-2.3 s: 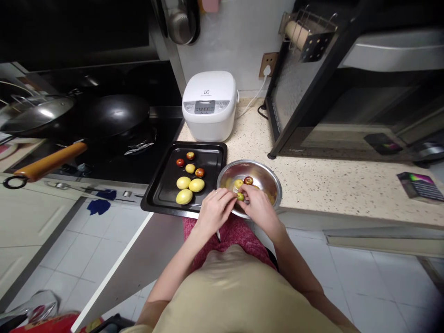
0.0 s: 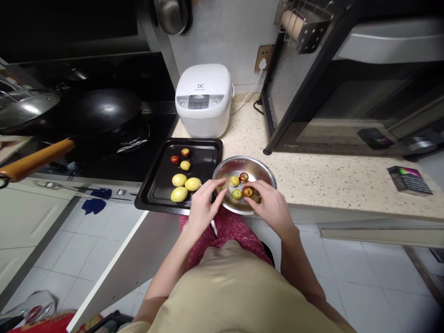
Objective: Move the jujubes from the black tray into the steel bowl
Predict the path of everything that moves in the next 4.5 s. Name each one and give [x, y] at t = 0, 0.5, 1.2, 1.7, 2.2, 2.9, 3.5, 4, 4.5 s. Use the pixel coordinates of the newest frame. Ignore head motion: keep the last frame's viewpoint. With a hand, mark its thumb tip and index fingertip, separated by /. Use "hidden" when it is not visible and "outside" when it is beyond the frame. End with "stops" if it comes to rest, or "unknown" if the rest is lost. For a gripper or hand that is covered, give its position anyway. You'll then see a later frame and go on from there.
green jujube: [237, 194] [237, 194] [237, 194] [237, 194] [237, 194] [237, 194] [237, 194] [237, 194] [227, 183]
yellow jujube: [185, 166] [185, 166] [185, 166] [188, 165] [220, 180] [235, 193] [239, 190] [235, 195] [234, 194]
left hand: [226, 191]/[229, 183] [222, 190]/[228, 184] [183, 166]/[188, 160] [187, 170]/[192, 164] [225, 185]/[225, 176] [238, 201]/[241, 189] [224, 193]/[233, 186] [232, 213]/[233, 194] [233, 213]/[233, 194]
right hand: [248, 196]/[244, 188] [249, 198]/[240, 193] [237, 205]/[233, 201] [240, 205]/[234, 200] [243, 202]/[234, 199] [241, 204]/[239, 195] [240, 196]/[231, 185] [238, 200]/[227, 195] [238, 196]/[228, 192]

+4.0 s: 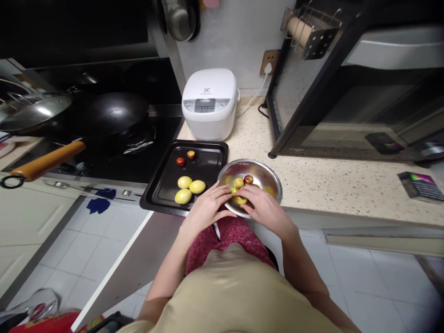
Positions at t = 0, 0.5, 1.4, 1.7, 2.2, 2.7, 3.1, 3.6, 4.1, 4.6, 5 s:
dark red jujube: [180, 161] [180, 161] [179, 161] [180, 164] [220, 174] [247, 188] stops
brown jujube with yellow top: [191, 154] [191, 154] [191, 154] [191, 154] [191, 154] [191, 154] [191, 154] [191, 154] [189, 154] [192, 154] [237, 185]
left hand: [238, 216]/[238, 197] [238, 217]/[238, 197] [179, 167]/[183, 157] [181, 169]/[189, 163] [221, 180]/[226, 171] [245, 192]/[253, 186] [246, 191]/[251, 186] [240, 185]/[244, 180] [189, 161]/[195, 153] [194, 160]/[197, 154] [239, 192]/[244, 183]
right hand: [243, 203]/[232, 198] [243, 199]/[233, 195] [256, 203]/[250, 200] [262, 204]/[257, 201] [262, 203]/[256, 199] [267, 202]/[261, 197] [266, 202]/[260, 195] [266, 201]/[259, 196] [267, 202]/[262, 197] [260, 208]/[256, 201] [252, 208]/[247, 204]

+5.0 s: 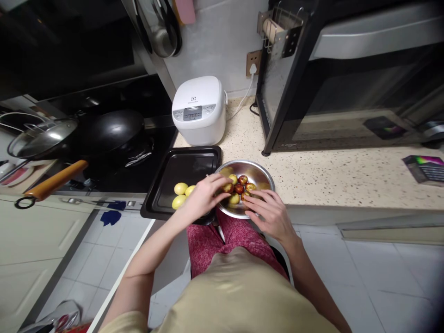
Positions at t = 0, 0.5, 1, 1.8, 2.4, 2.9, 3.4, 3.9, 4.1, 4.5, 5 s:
brown jujube with yellow top: [228, 187] [242, 200] stops
yellow passion fruit: [179, 202] [179, 202] [179, 202] [179, 202] [179, 202] [179, 201] [181, 202] [183, 199] [204, 188] [234, 181] [236, 181]
left hand: [231, 194]/[234, 185] [244, 209]/[248, 198] [245, 210]/[246, 198] [201, 192]/[201, 182] [183, 194]/[182, 183] [185, 201]/[185, 188] [182, 208]/[182, 197] [185, 205]/[183, 194] [207, 194]/[207, 183] [239, 189]/[238, 176] [240, 187]/[236, 173]
right hand: [245, 209]/[241, 205] [249, 206]/[244, 203] [251, 205]/[244, 202] [246, 209]/[240, 206] [246, 200]/[241, 182] [247, 199]/[241, 181] [249, 199]/[242, 187] [251, 199]/[244, 189] [250, 199]/[243, 189] [248, 203]/[242, 195] [248, 203]/[241, 195]

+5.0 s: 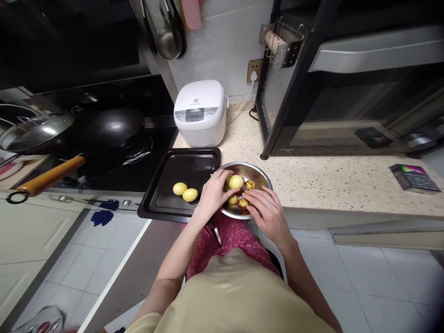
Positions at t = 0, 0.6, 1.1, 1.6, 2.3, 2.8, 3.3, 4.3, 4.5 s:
yellow passion fruit: [190, 194] [190, 194] [193, 194] [210, 193] [252, 189] [250, 186] [246, 184] stops
left hand: [239, 189]/[235, 175] [192, 200]/[193, 188] [192, 200]/[198, 190] [214, 199]/[213, 188] [228, 203]/[232, 192] [225, 202]/[230, 191] [231, 197]/[237, 183] [230, 199]/[234, 184] [227, 199]/[232, 182]
right hand: [247, 204]/[240, 196] [241, 203]/[235, 195] [242, 205]/[235, 197] [237, 207]/[231, 194] [251, 194]/[253, 183] [247, 189]/[252, 179] [244, 187]/[247, 176] stops

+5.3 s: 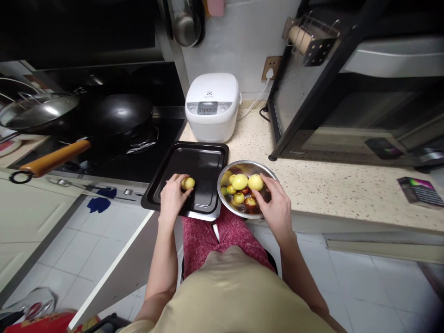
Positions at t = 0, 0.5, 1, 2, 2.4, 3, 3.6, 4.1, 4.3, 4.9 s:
steel bowl: [248, 189] [248, 189] [248, 189] [248, 189] [248, 189] [250, 190] [247, 182] [207, 164] [202, 164] [200, 159]
yellow passion fruit: [239, 181] [239, 181] [239, 181] [239, 181] [239, 181] [239, 181] [239, 181] [188, 168] [183, 171] [182, 173]
yellow passion fruit: [255, 182] [257, 182] [259, 181] [256, 181] [256, 181] [256, 181] [256, 181] [256, 181] [186, 175] [184, 169]
yellow passion fruit: [188, 183] [222, 187] [250, 194] [246, 194] [246, 194] [246, 194] [246, 194] [200, 181] [191, 183] [191, 182]
left hand: [190, 188]/[190, 178] [226, 194]/[225, 181] [250, 202]/[255, 189] [245, 205]/[246, 188] [213, 188]/[216, 180] [211, 191]/[215, 183] [237, 206]/[236, 178] [210, 186]/[190, 161] [203, 184]/[186, 161] [200, 183]/[185, 164]
right hand: [255, 189]/[258, 175] [257, 189]/[258, 175] [263, 187]/[259, 176] [266, 187]/[264, 176] [286, 192]/[283, 184] [274, 192]/[275, 187] [269, 185]/[268, 187] [224, 156]/[222, 160] [217, 153]/[215, 155] [209, 143]/[212, 144]

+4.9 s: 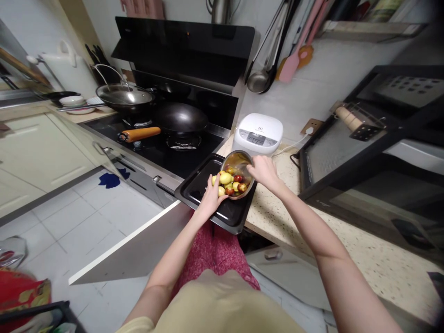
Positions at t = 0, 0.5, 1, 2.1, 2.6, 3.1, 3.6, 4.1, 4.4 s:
steel bowl: [237, 175] [242, 175] [250, 175] [276, 177] [279, 221] [276, 225] [287, 221] stops
brown jujube with yellow top: hidden hidden hidden hidden hidden hidden [244, 199] [264, 217] [277, 218]
yellow passion fruit: [225, 178] [227, 180] [229, 186] [230, 189] [233, 188] stops
left hand: [227, 196]/[220, 174] [231, 199]/[222, 174] [232, 201]/[223, 176] [226, 202]/[225, 181] [237, 205]/[243, 191] [234, 202]/[243, 199] [243, 203]/[249, 197] [269, 223]/[266, 215] [268, 227]/[270, 219]
right hand: [251, 165]/[251, 167] [257, 165]/[257, 166] [262, 163]/[261, 164] [298, 176]/[297, 172] [304, 228]/[298, 226] [297, 229]/[293, 229] [306, 229]/[298, 223] [267, 225]/[262, 207] [275, 222]/[271, 212]

